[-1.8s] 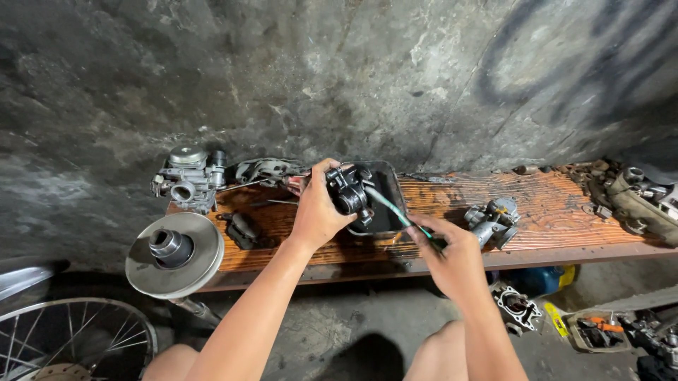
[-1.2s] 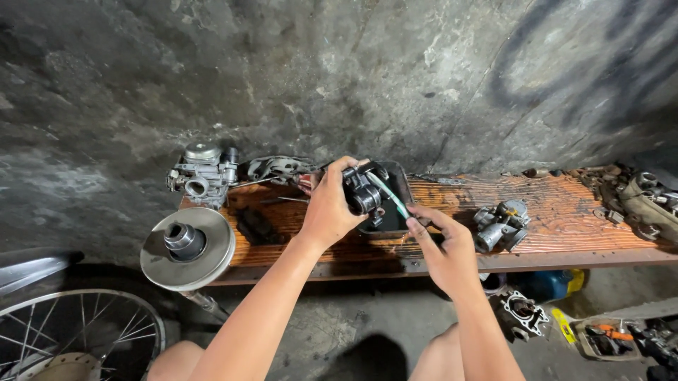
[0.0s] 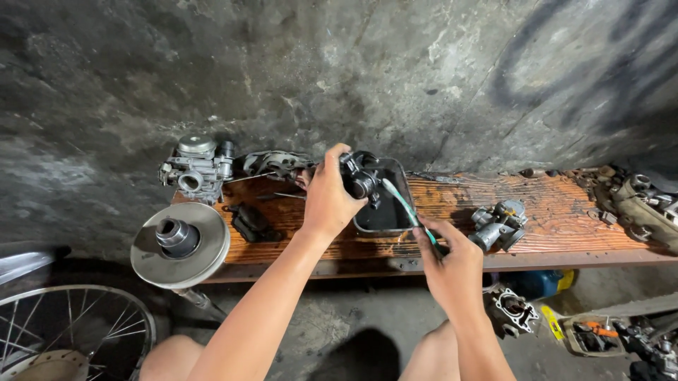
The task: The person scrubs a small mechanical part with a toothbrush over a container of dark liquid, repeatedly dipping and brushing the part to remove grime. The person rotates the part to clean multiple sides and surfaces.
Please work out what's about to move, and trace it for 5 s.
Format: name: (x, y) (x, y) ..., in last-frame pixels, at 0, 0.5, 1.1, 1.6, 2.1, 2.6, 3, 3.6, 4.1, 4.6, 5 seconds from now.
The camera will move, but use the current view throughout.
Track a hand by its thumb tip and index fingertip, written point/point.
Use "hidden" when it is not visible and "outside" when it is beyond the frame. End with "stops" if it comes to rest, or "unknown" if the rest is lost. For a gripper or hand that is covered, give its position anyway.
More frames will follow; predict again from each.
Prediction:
black metal brake caliper: (360, 177) (374, 177) (370, 186) (363, 181) (366, 190) (368, 188) (364, 189) (372, 192) stops
green and white toothbrush: (411, 215) (402, 165) (391, 161) (414, 202) (426, 210) (416, 209) (414, 198) (421, 205) (423, 212) (441, 217) (417, 222)
left hand: (365, 201)/(347, 152) (375, 203)/(363, 152) (391, 219)/(368, 162) (381, 204)/(348, 154) (384, 214)/(346, 158) (382, 210)/(361, 157) (381, 207)/(357, 155) (386, 215)/(364, 157) (388, 216)/(364, 156) (388, 214)/(362, 159) (394, 211)/(364, 156)
right hand: (419, 230)/(417, 220) (382, 193)/(392, 188) (394, 180)/(388, 183) (417, 199)/(415, 203) (437, 219)/(438, 217) (427, 221)/(426, 210) (428, 206)/(425, 194) (429, 213)/(428, 203) (434, 219)/(429, 208) (454, 226)/(448, 218) (426, 225)/(425, 220)

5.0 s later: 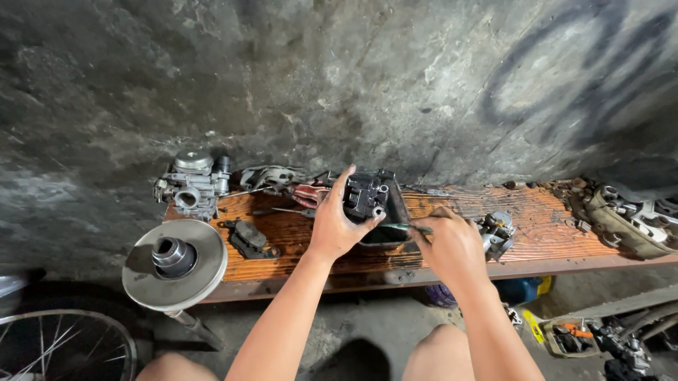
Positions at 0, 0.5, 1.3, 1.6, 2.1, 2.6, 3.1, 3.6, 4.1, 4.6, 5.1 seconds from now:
green and white toothbrush: (406, 228) (426, 222) (429, 229) (402, 231) (421, 224) (408, 223) (394, 224) (412, 212) (426, 224) (421, 222) (390, 213)
left hand: (384, 217)/(355, 164) (379, 219)/(356, 168) (376, 217)/(353, 167) (379, 217)/(353, 167) (374, 220)/(348, 166) (371, 221)/(349, 168) (371, 224)/(359, 169) (376, 219)/(355, 169) (377, 219)/(349, 168) (372, 218)/(345, 170) (370, 218)/(350, 169)
right hand: (414, 230)/(412, 226) (434, 228)/(435, 222) (433, 237)/(438, 233) (410, 233)/(411, 229) (429, 229)/(426, 222) (419, 229)/(415, 221) (408, 228)/(403, 222) (424, 216)/(418, 211) (434, 227)/(433, 225) (437, 229)/(433, 224) (406, 216)/(400, 213)

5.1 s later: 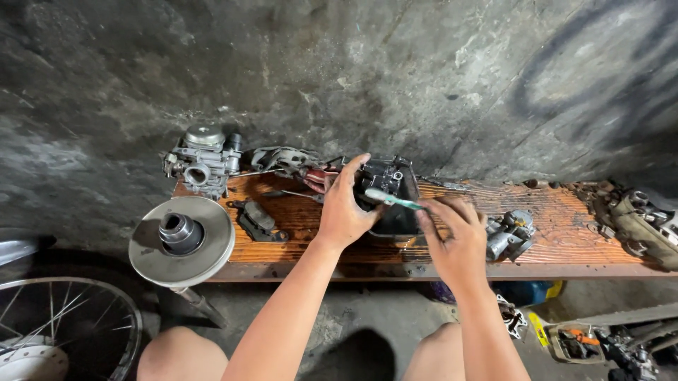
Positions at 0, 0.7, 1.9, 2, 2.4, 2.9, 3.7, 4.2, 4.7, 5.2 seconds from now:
green and white toothbrush: (408, 204) (404, 199) (418, 218) (427, 214) (421, 207) (433, 196) (429, 196) (417, 186) (430, 208) (445, 192)
left hand: (385, 208)/(369, 156) (386, 210)/(373, 155) (390, 196)/(367, 151) (389, 195)/(365, 151) (386, 206)/(367, 152) (393, 203)/(367, 151) (387, 202)/(368, 148) (389, 201)/(348, 140) (384, 200)/(368, 152) (377, 200)/(380, 162)
right hand: (424, 208)/(418, 205) (417, 207)/(416, 202) (429, 221)/(427, 220) (433, 225)/(433, 219) (433, 213)/(431, 205) (448, 206)/(443, 200) (441, 204)/(437, 195) (433, 192)/(426, 186) (439, 214)/(440, 211) (450, 203)/(448, 197)

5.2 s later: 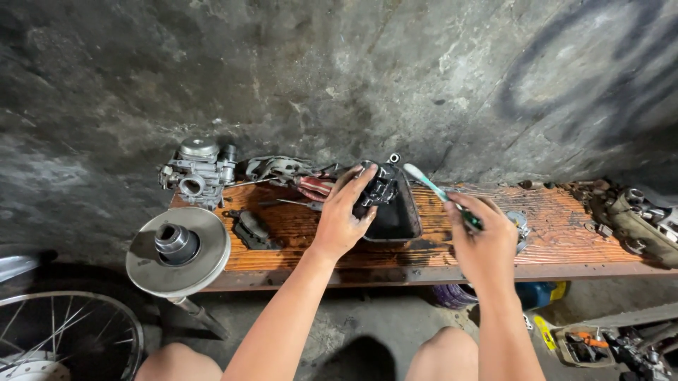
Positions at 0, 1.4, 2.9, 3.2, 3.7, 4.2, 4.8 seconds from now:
black metal brake caliper: (378, 185) (384, 179) (369, 181) (371, 185) (366, 186) stops
green and white toothbrush: (442, 195) (413, 165) (411, 222) (431, 225) (395, 205) (388, 203) (390, 201)
left hand: (376, 204)/(376, 167) (380, 204)/(381, 156) (374, 204)/(366, 161) (375, 211)/(370, 169) (379, 208)/(368, 163) (377, 204)/(359, 156) (376, 203)/(361, 158)
right hand: (447, 205)/(445, 199) (400, 177)/(414, 157) (419, 234)/(414, 227) (444, 237)/(443, 227) (402, 225)/(400, 211) (396, 220)/(391, 211) (398, 220)/(396, 214)

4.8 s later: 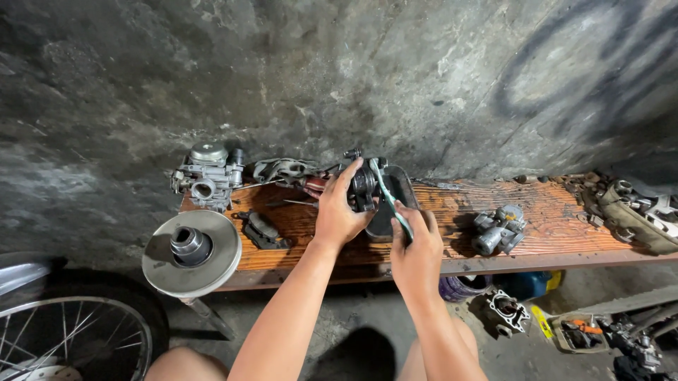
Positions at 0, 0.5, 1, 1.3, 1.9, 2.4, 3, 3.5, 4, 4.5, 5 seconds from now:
green and white toothbrush: (390, 199) (392, 209) (395, 214) (391, 205) (384, 196) (379, 201) (384, 219) (393, 185) (403, 188) (401, 189) (428, 215)
right hand: (398, 217)/(396, 211) (399, 226)/(398, 215) (402, 230)/(400, 217) (398, 223)/(397, 211) (395, 214)/(389, 210) (384, 222)/(382, 217) (390, 238)/(386, 233) (416, 195)/(409, 188) (412, 202)/(408, 187) (413, 186)/(410, 193) (438, 226)/(436, 217)

